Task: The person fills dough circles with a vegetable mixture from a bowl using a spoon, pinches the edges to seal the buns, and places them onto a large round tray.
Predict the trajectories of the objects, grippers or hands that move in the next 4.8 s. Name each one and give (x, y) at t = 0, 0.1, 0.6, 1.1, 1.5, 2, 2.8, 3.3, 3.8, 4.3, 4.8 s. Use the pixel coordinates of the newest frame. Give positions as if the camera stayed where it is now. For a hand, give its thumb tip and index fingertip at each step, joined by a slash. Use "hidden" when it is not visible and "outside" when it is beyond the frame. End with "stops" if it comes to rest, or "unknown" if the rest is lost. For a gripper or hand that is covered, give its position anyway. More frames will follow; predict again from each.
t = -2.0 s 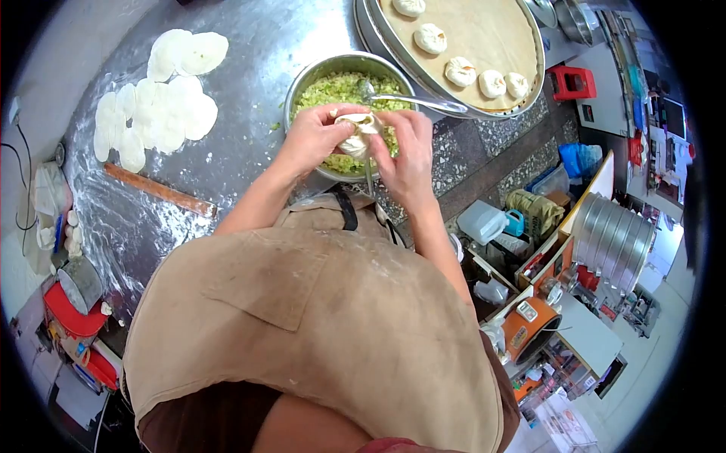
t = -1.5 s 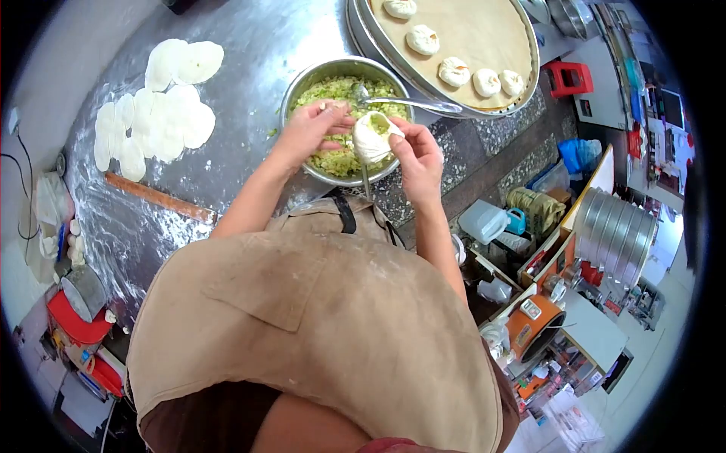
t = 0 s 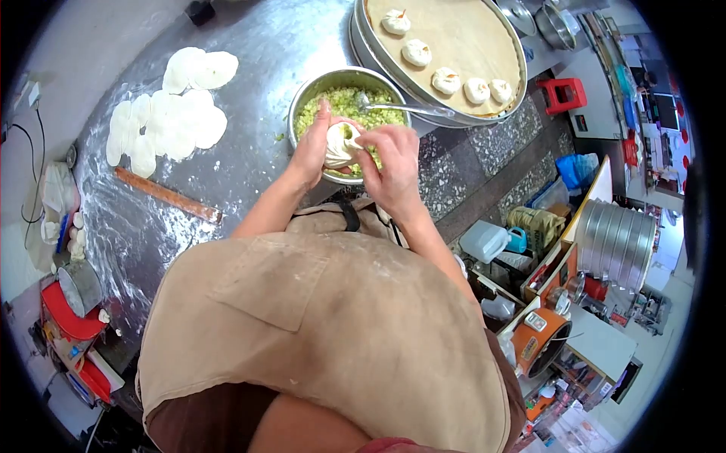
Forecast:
pleated white bun: (341, 145) (342, 143) (341, 143) (339, 150) (347, 146) (352, 157) (350, 131) (352, 134) (302, 188) (273, 166) (315, 125)
left hand: (320, 100)/(358, 126) (321, 100)/(358, 127) (322, 102)/(354, 126) (331, 105)/(355, 131) (312, 96)/(367, 123) (340, 97)/(383, 129) (296, 103)/(353, 100) (317, 101)/(365, 111) (285, 163)/(316, 177) (246, 141)/(281, 146) (285, 100)/(324, 105)
right hand: (359, 153)/(360, 138) (363, 149)/(362, 130) (356, 155)/(351, 144) (354, 157)/(353, 146) (369, 153)/(374, 138) (372, 168)/(369, 158) (357, 156)/(367, 153) (358, 152)/(365, 143) (316, 205)/(314, 190) (325, 137)/(324, 136) (328, 132)/(332, 125)

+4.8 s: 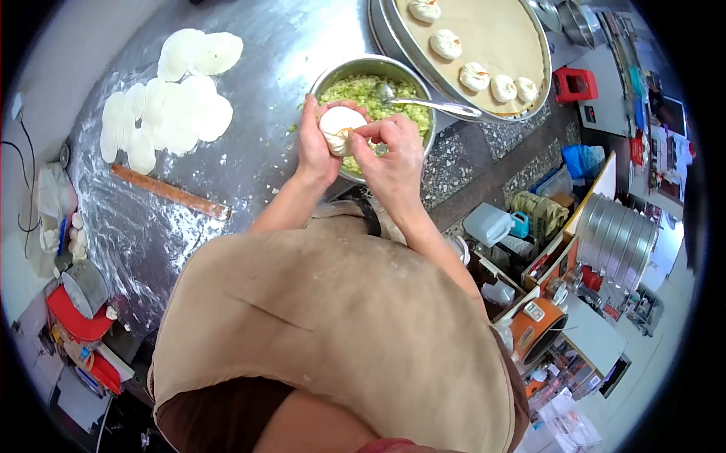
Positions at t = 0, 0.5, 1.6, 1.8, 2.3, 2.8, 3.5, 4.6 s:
pleated white bun: (341, 129) (361, 111) outside outside hidden hidden hidden hidden
round dough wrapper: (219, 52) (219, 52) (219, 52) (219, 52) (225, 54) (220, 68) (328, 141) (315, 146)
metal spoon: (381, 154) (381, 154) (381, 154) (381, 154) (374, 146) (383, 157) (414, 154) (401, 153)
left hand: (304, 97)/(350, 105) (322, 79)/(369, 78) (202, 76)/(195, 68) (202, 48)/(193, 43) (219, 50)/(215, 51) (182, 90)/(199, 54) (302, 118)/(329, 110) (278, 118)/(314, 113)
right hand: (358, 140)/(363, 134) (363, 129)/(380, 79) outside (443, 135)/(421, 114) (379, 153)/(383, 149) (385, 170)/(386, 163) (423, 153)/(412, 146) (411, 153)/(402, 148)

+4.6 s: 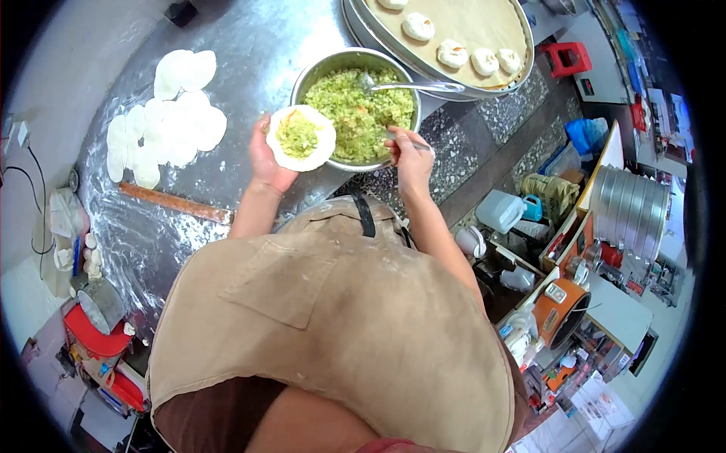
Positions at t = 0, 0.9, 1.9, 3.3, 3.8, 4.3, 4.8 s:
round dough wrapper: (301, 137) (329, 116) (350, 131) (360, 136) (359, 134) (357, 126) (355, 109)
metal spoon: (388, 136) (370, 114) (353, 164) stops
left hand: (263, 115)/(296, 108) (294, 91)/(332, 83) (349, 116)/(362, 103) (360, 120)/(368, 116) (361, 125)/(373, 119) (359, 109)/(374, 107) (357, 105)/(358, 90)
right hand: (397, 134)/(387, 130) (380, 163)/(385, 143) (381, 128)/(380, 126) (388, 130)/(392, 127) (385, 129)/(389, 123) (388, 119)/(389, 117) (380, 117)/(386, 112)

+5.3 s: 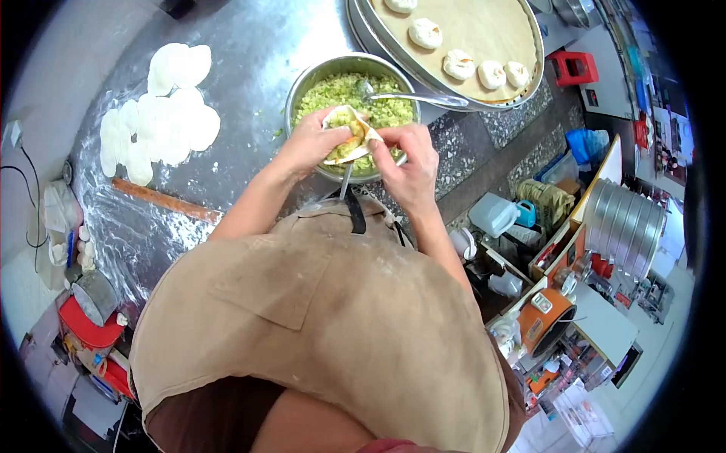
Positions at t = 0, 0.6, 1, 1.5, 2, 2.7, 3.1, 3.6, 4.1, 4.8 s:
round dough wrapper: (347, 134) (350, 136) (350, 147) (347, 131) (353, 143) (353, 139) (352, 142) (354, 142) (351, 140) (374, 136)
left hand: (351, 131)/(360, 118) (351, 130)/(364, 120) (349, 142)/(362, 136) (343, 133)/(347, 102) (353, 134)/(363, 121) (346, 133)/(358, 114) (352, 133)/(358, 117) (344, 125)/(363, 112) (346, 133)/(362, 117) (337, 132)/(334, 126)
right hand: (376, 140)/(381, 134) (374, 141)/(378, 132) (371, 145)/(376, 138) (361, 149)/(369, 145) (371, 154)/(375, 148) (370, 155)/(376, 146) (371, 151)/(376, 142) (372, 152)/(378, 145) (367, 152)/(372, 143) (392, 140)/(392, 128)

